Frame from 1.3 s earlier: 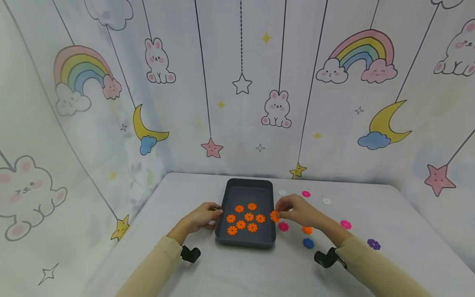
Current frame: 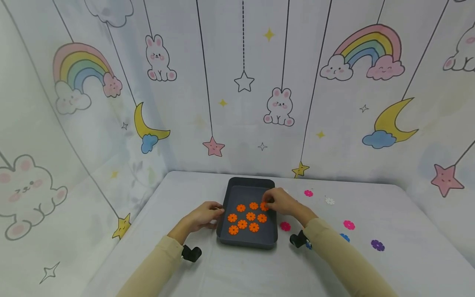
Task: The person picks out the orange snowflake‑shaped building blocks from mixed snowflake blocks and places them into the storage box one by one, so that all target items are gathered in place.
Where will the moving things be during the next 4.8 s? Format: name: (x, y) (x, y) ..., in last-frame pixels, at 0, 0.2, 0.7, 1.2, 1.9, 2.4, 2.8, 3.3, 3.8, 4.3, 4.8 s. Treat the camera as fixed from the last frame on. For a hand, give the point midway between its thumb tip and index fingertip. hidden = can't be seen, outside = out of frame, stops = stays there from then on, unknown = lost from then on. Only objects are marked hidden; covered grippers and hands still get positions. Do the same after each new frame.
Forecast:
orange snowflake block: (309, 229) (309, 229) (309, 229) (309, 229) (309, 229) (309, 229) (309, 229) (309, 228) (305, 223) (283, 206) (257, 194)
right hand: (265, 206) (265, 205) (265, 207) (272, 201) (305, 214) (314, 228) (312, 231) (312, 232) (308, 223) (287, 206) (261, 194)

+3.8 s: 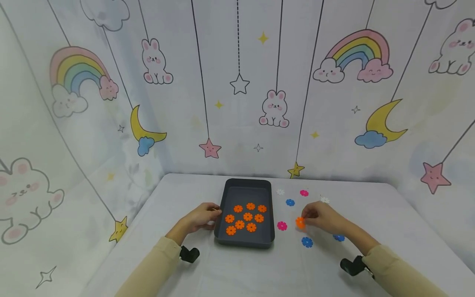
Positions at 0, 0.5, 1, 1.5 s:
orange snowflake block: (301, 222) (280, 205) (253, 194) (242, 195)
right hand: (304, 221) (284, 206) (258, 194) (246, 194)

